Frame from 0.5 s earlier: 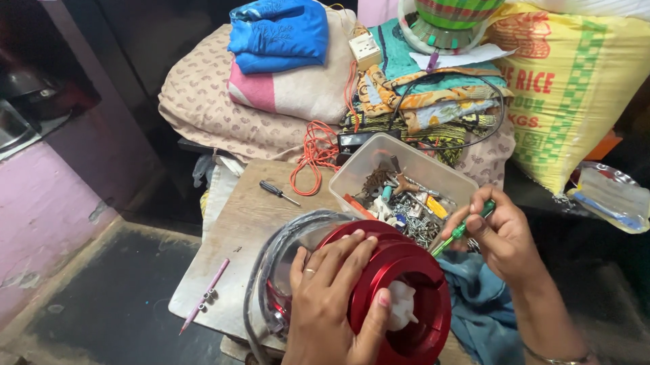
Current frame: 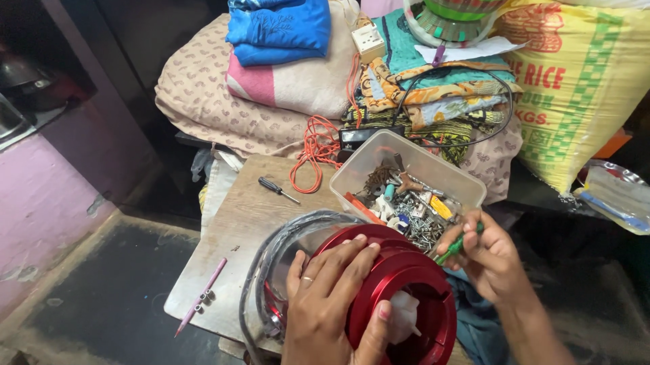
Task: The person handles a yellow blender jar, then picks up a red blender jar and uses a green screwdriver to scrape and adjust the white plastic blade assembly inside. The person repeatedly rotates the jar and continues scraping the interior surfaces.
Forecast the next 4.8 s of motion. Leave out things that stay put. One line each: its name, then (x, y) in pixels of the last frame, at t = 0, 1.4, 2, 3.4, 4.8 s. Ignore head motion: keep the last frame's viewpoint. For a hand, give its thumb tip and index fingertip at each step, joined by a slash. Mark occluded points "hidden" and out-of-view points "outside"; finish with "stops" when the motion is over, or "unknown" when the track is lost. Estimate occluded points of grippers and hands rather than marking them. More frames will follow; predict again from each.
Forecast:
green screwdriver: (454, 247) (471, 274) (459, 255) (473, 333) (468, 307)
left hand: (388, 305)/(371, 246) (374, 298)/(361, 241) (380, 302)/(365, 243) (388, 313)/(374, 252) (383, 302)/(374, 246)
right hand: (475, 231)/(472, 230) (484, 268)/(501, 263) (473, 247)/(470, 238) (466, 331)/(484, 322) (473, 308)/(481, 294)

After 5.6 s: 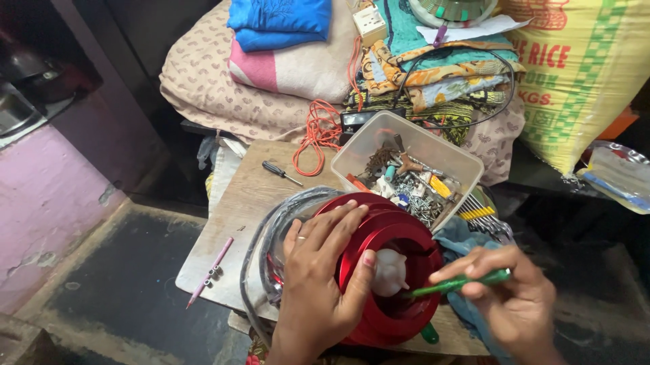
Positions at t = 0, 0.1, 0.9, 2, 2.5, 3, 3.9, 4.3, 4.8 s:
red and steel blender jar: (364, 263) (364, 263) (357, 263) (360, 271) (378, 294) (393, 307) (377, 310) (373, 303) (370, 284)
green screwdriver: (457, 283) (456, 285) (495, 282) hidden hidden hidden hidden hidden hidden
left hand: (369, 256)/(363, 208) (368, 254)/(362, 208) (350, 239)/(342, 198) (357, 257)/(350, 213) (393, 313)/(386, 252) (425, 340)/(413, 273) (395, 342)/(390, 276) (384, 324)/(382, 262) (375, 280)/(372, 228)
right hand: (466, 283)/(475, 273) (462, 287)/(471, 277) (491, 270)/(498, 255) (485, 287)/(451, 206) (483, 296)/(424, 237) (511, 311)/(440, 254) (487, 328)/(431, 255) outside/(411, 336) outside/(395, 328)

